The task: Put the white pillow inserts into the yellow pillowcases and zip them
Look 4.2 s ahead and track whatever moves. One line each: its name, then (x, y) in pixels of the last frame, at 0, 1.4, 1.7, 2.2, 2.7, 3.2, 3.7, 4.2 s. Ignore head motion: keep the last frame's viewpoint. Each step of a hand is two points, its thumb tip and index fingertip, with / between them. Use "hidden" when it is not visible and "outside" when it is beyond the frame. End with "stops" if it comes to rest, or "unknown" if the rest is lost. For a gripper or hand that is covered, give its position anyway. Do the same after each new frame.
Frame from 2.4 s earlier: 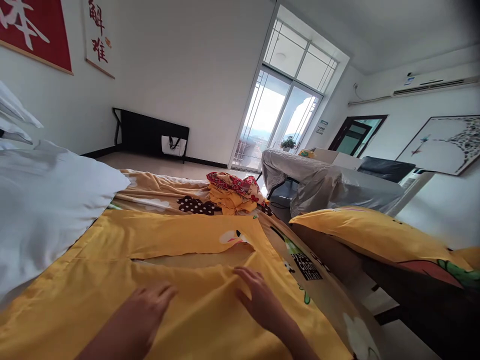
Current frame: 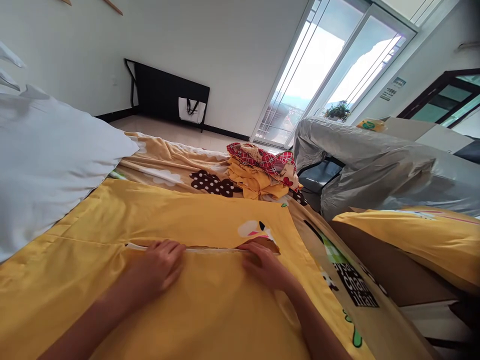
empty yellow zippered pillowcase: (184, 280) (185, 283) (194, 289) (203, 276) (204, 275) (191, 282) (185, 278) (192, 277)
left hand: (179, 263)/(186, 253) (199, 287)/(200, 286) (186, 248)/(187, 235) (231, 241)/(225, 240) (218, 218)/(204, 225) (187, 231)/(190, 217) (167, 207)/(168, 196) (164, 210)/(164, 200)
right hand: (244, 262)/(237, 250) (256, 246)/(254, 252) (260, 250)/(254, 240) (269, 240)/(265, 229) (261, 249)/(256, 233) (253, 235)/(246, 223) (226, 213)/(225, 204) (250, 219)/(249, 210)

